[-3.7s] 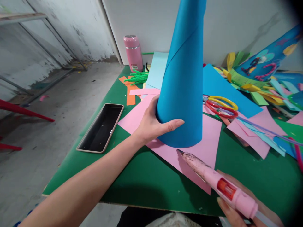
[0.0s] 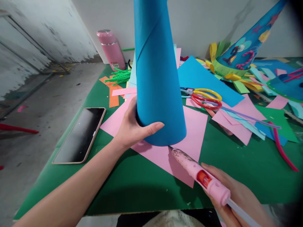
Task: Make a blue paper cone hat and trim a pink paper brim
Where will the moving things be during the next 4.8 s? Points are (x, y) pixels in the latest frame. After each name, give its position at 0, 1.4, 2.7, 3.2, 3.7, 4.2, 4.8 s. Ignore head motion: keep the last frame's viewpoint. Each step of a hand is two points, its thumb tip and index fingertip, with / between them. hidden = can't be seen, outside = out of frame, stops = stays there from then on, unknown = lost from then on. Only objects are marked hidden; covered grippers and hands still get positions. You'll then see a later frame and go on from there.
plain blue paper cone: (157, 77) (154, 75) (157, 75) (159, 75) (161, 80) (164, 82) (164, 81)
pink hot glue gun: (200, 175) (208, 169) hidden hidden (265, 118) stops
left hand: (162, 125)/(150, 95) (162, 125)/(150, 94) (162, 127)/(149, 94) (163, 129)/(149, 93) (154, 134)/(139, 99) (157, 135)/(144, 104) (157, 137)/(143, 104)
right hand: (210, 189)/(201, 169) (221, 186)/(213, 163) unknown

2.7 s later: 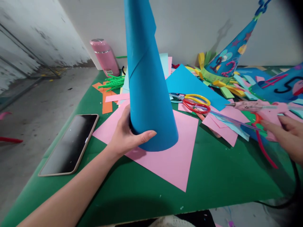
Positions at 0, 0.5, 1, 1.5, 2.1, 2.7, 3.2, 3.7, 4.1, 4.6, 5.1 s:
plain blue paper cone: (148, 85) (150, 85) (153, 89) (155, 90) (155, 90) (153, 102) (156, 102) (153, 102) (138, 108) (145, 122) (148, 145)
large pink paper sheet: (151, 137) (151, 137) (151, 137) (151, 137) (151, 137) (151, 137) (149, 135) (146, 132) (137, 147) (149, 153) (157, 168)
left hand: (154, 133)/(142, 102) (155, 135)/(142, 100) (146, 141)/(132, 107) (150, 142)/(137, 111) (150, 143)/(137, 111) (148, 141)/(140, 112) (148, 143)/(141, 108) (151, 162)/(126, 125) (101, 141)/(115, 117) (145, 161)/(126, 124) (145, 189)/(126, 140)

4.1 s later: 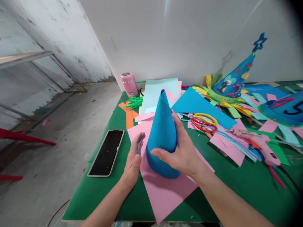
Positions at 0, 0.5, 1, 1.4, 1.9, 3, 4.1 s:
plain blue paper cone: (163, 137) (163, 140) (166, 159) (165, 152) (167, 130) (167, 132) (165, 127)
large pink paper sheet: (167, 164) (166, 165) (172, 178) (170, 171) (169, 151) (167, 150) (164, 145)
left hand: (136, 155)/(140, 134) (163, 171)/(147, 140) (164, 193)/(148, 153) (162, 182)/(148, 146) (159, 157)/(148, 126) (163, 161)/(150, 131) (159, 155)/(144, 121)
right hand: (152, 152)/(171, 110) (180, 166)/(179, 138) (175, 141)/(177, 136) (173, 136)/(175, 135) (180, 144)/(186, 117) (172, 158)/(175, 124) (170, 144)/(181, 101)

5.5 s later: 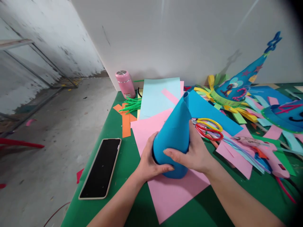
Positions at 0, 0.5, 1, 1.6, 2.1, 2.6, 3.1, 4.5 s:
plain blue paper cone: (174, 139) (174, 139) (174, 140) (174, 140) (174, 147) (173, 148) (173, 148) (173, 135)
left hand: (171, 169)/(156, 133) (171, 169)/(157, 133) (171, 168)/(156, 133) (171, 168)/(157, 133) (137, 152)/(139, 138) (141, 154)/(142, 145) (144, 154)/(146, 146) (170, 157)/(162, 127)
right hand: (164, 153)/(176, 111) (164, 152)/(175, 112) (165, 153)/(175, 112) (166, 152)/(176, 111) (178, 156)/(193, 105) (171, 152)/(182, 107) (173, 151)/(179, 113) (168, 156)/(175, 111)

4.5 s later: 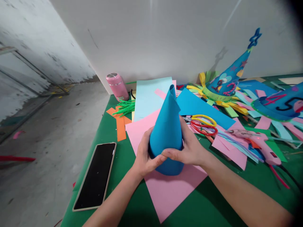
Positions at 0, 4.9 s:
plain blue paper cone: (167, 134) (164, 123)
pink hot glue gun: (256, 141) (211, 184)
large pink paper sheet: (166, 160) (167, 168)
left hand: (165, 156)/(156, 127) (178, 140)/(163, 113)
right hand: (162, 156)/(167, 109) (213, 207)/(207, 191)

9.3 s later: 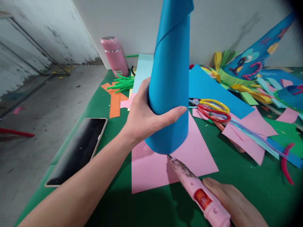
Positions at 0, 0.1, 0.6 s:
right hand: (214, 207)/(203, 185) (217, 204)/(203, 186) (220, 202)/(205, 184)

